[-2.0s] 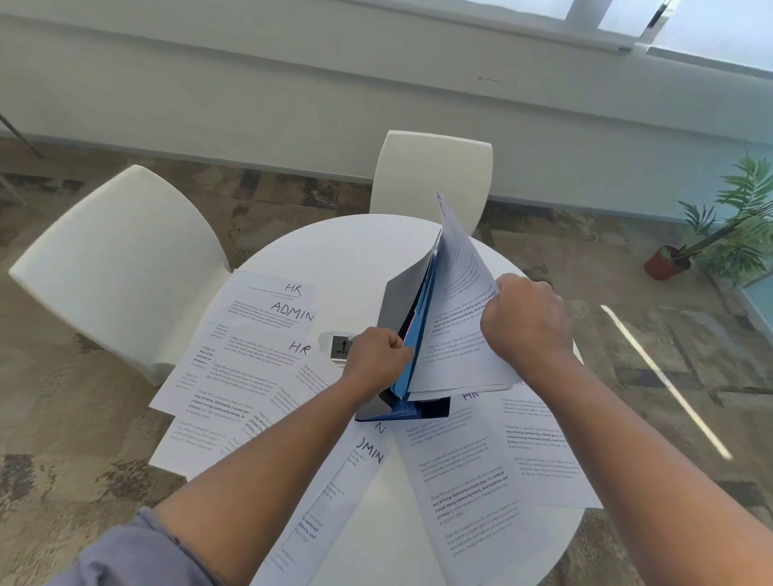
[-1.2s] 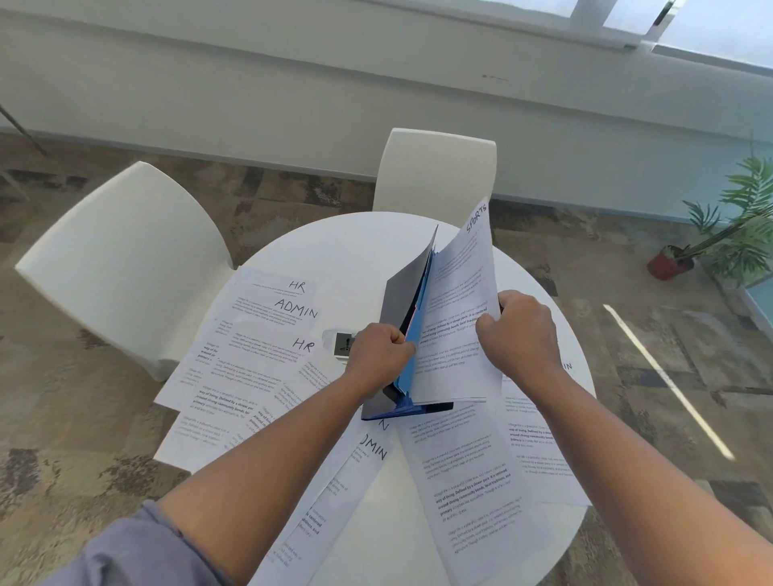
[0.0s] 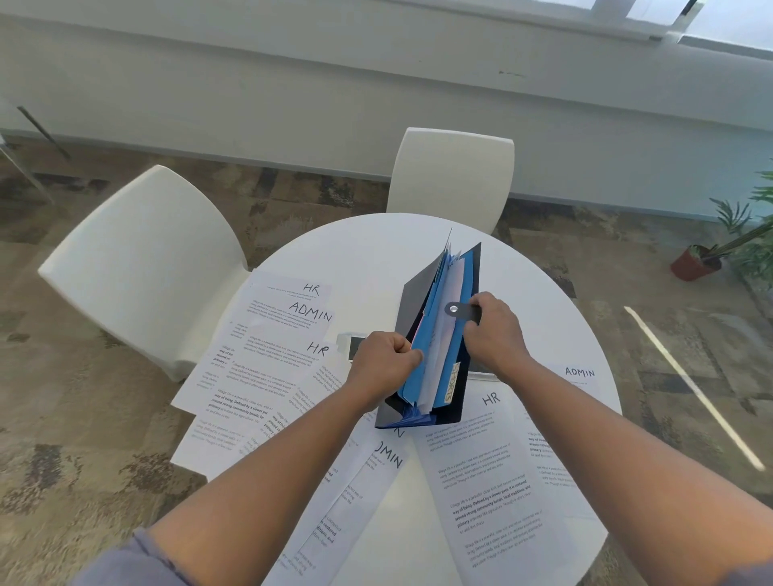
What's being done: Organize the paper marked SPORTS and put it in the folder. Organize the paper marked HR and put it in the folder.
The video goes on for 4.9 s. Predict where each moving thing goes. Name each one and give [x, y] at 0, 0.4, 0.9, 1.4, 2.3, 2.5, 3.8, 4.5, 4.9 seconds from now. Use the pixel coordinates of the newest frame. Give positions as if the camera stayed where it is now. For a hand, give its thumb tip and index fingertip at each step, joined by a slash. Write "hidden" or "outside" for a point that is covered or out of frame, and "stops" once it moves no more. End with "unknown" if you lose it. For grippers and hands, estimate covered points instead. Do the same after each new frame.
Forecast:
stack of papers marked SPORTS: [443, 332] [452, 345] [451, 344] hidden hidden hidden hidden hidden hidden
dark expanding folder with smiley face: [431, 336] [442, 340] [442, 342] [446, 349] [450, 309] [440, 308] [427, 273] stops
left hand: [420, 350]/[409, 365] [427, 355]/[414, 371] [432, 359]/[421, 370] [491, 415]/[487, 386] [422, 352]/[419, 343] [413, 344]/[402, 334] [389, 435]/[389, 408] [418, 568]/[416, 524] outside/[457, 535]
right hand: [475, 325]/[469, 314] [459, 334]/[481, 325] [478, 322]/[484, 326] [469, 341]/[491, 334] [515, 351]/[506, 327] [503, 352]/[497, 336] [510, 413]/[500, 394] [558, 525]/[549, 510] [578, 545]/[575, 514]

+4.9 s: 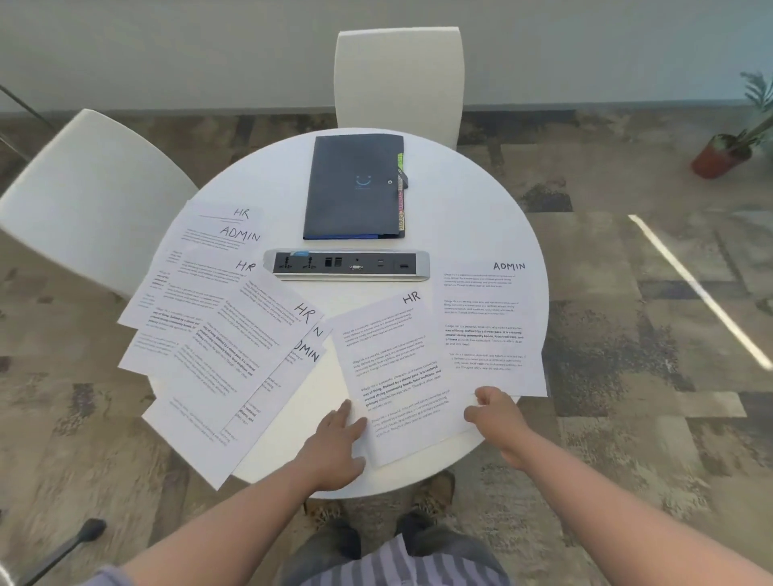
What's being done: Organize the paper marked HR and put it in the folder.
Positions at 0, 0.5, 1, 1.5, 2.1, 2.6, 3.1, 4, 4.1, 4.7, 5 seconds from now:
printed sheet marked HR: [399, 372] [402, 374] [402, 377] [400, 373] [426, 337] [378, 312] [325, 307] [336, 315] [336, 319] [332, 322] [330, 322]
left hand: [361, 459]/[363, 412] [356, 457]/[366, 417] [350, 456]/[367, 418] [349, 454]/[368, 417] [338, 430]/[338, 414] [233, 404]/[226, 389] [193, 368]/[174, 345] [196, 367]/[179, 346] [196, 365]/[180, 338] [206, 364]/[186, 345] [208, 363]/[181, 332]
right hand: [469, 412]/[479, 391] [435, 408]/[445, 398] [443, 417]/[463, 408] [437, 398]/[444, 389] [484, 379]/[472, 378] [422, 365]/[410, 360] [344, 363]/[341, 356] [345, 379]/[343, 369] [345, 381]/[343, 372] [339, 387]/[338, 376] [338, 384]/[336, 375]

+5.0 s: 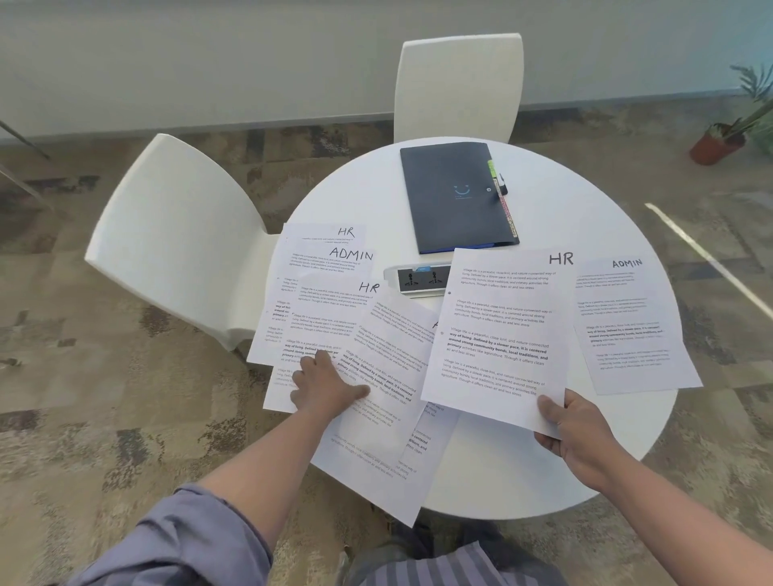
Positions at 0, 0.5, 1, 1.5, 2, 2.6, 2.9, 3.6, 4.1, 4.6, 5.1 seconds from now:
printed sheet marked HR: [502, 336] [497, 336] [488, 338] [487, 331] [494, 333] [497, 336] [505, 333] [524, 343] [532, 350] [533, 345] [536, 333]
printed sheet marked HR: [383, 375] [383, 375] [383, 375] [383, 375] [383, 375] [383, 375] [383, 375] [383, 375] [393, 382] [391, 374] [457, 341]
left hand: [367, 393]/[323, 362] [360, 393]/[324, 367] [352, 402]/[309, 385] [328, 405]/[294, 424] [327, 413]/[298, 405] [328, 413]/[308, 398] [366, 398]/[326, 372] [403, 326]/[435, 301] [402, 342]/[428, 302] [401, 289]/[409, 302] [459, 262]/[445, 276]
right hand: [540, 399]/[532, 390] [535, 399]/[527, 390] [525, 398]/[518, 389] [527, 390]/[518, 382] [534, 390]/[525, 382] [537, 394]/[528, 385] [545, 393]/[536, 384] [571, 405]/[561, 397] [576, 413]/[565, 403] [578, 408]/[568, 399] [584, 389]/[569, 381]

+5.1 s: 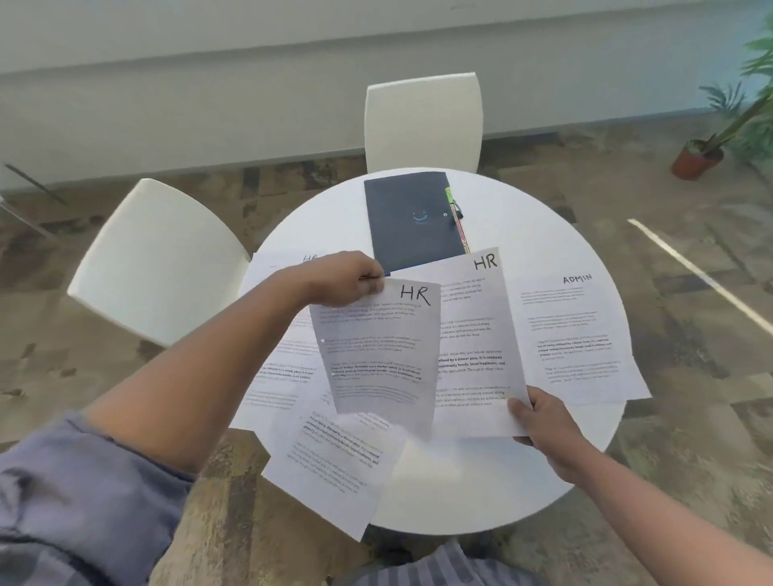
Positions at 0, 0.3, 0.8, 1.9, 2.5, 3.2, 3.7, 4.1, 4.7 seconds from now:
printed sheet marked HR: [469, 348] [503, 336] [548, 325] [550, 321] [527, 389] [522, 397] [522, 401] [490, 390] [412, 382]
printed sheet marked HR: [378, 356] [444, 359] [507, 371] [533, 358] [523, 392] [519, 398] [519, 402] [488, 392] [412, 383]
left hand: [378, 284]/[364, 297] [425, 270]/[420, 283] [482, 279]/[473, 285] [490, 355]/[482, 342] [466, 409]/[469, 383] [467, 422]/[475, 394] [477, 423]/[481, 405] [449, 416]/[445, 401] [338, 406]/[331, 401]
right hand: [513, 400]/[499, 393] [534, 388]/[518, 383] [565, 396]/[545, 388] [583, 352]/[565, 339] [568, 392]/[555, 377] [563, 402]/[547, 386] [558, 406]/[543, 387] [534, 397]/[519, 390] [445, 381]/[439, 380]

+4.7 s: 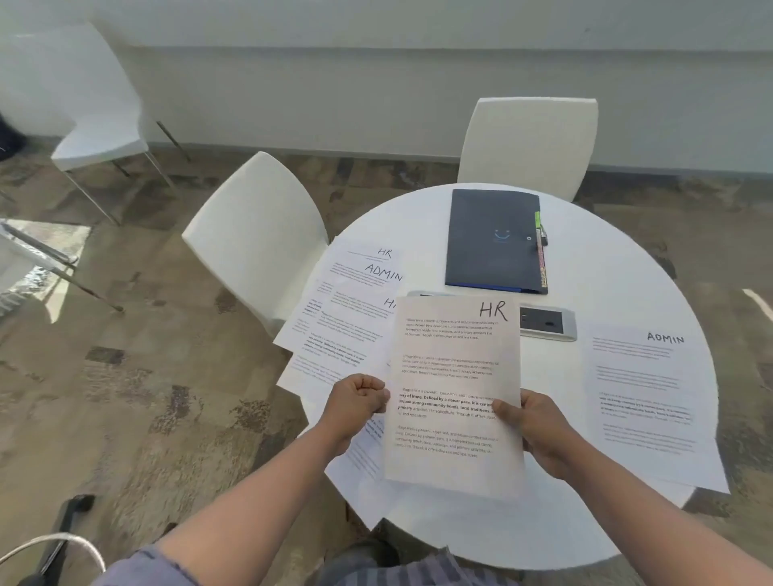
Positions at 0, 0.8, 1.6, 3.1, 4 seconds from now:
printed sheet marked HR: [455, 393] [425, 369] [456, 353] [532, 393] [534, 423]
printed sheet marked HR: [455, 394] [425, 370] [456, 355] [529, 394] [534, 423]
printed sheet marked HR: [338, 347] [343, 342] [364, 261] [495, 384] [520, 421]
left hand: [379, 394]/[373, 388] [299, 366]/[297, 366] [305, 281]/[315, 281] [451, 374]/[458, 364] [466, 437]/[488, 406]
right hand: [490, 401]/[483, 399] [452, 385]/[448, 382] [490, 373]/[485, 368] [591, 399]/[553, 390] [578, 451]/[571, 428]

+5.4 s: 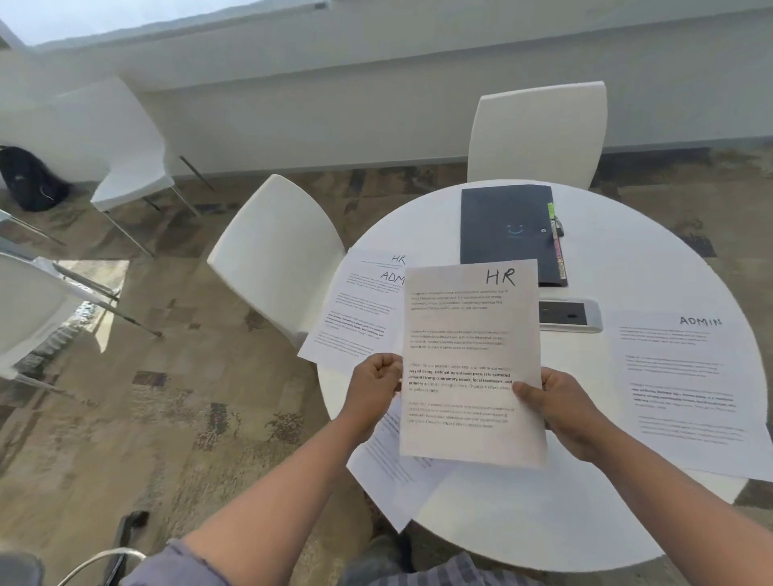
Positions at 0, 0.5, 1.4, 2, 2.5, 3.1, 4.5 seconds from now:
printed sheet marked HR: [471, 362] [430, 329] [433, 335] [441, 343] [450, 355] [452, 344] [570, 337]
printed sheet marked HR: [471, 362] [430, 329] [433, 335] [441, 343] [450, 355] [452, 344] [570, 337]
printed sheet marked HR: [471, 364] [429, 330] [432, 336] [439, 343] [449, 356] [451, 345] [568, 338]
printed sheet marked HR: [377, 257] [377, 257] [377, 257] [377, 257] [343, 295] [352, 267] [456, 306]
left hand: [390, 365]/[396, 363] [302, 343]/[296, 339] [315, 343]/[313, 343] [316, 338]/[317, 333] [321, 333]/[313, 332] [303, 281]/[308, 290] [383, 341]/[391, 345]
right hand: [511, 383]/[500, 378] [454, 356]/[450, 348] [454, 360]/[450, 353] [460, 370]/[459, 362] [471, 385]/[469, 378] [475, 374]/[471, 366] [574, 372]/[560, 359]

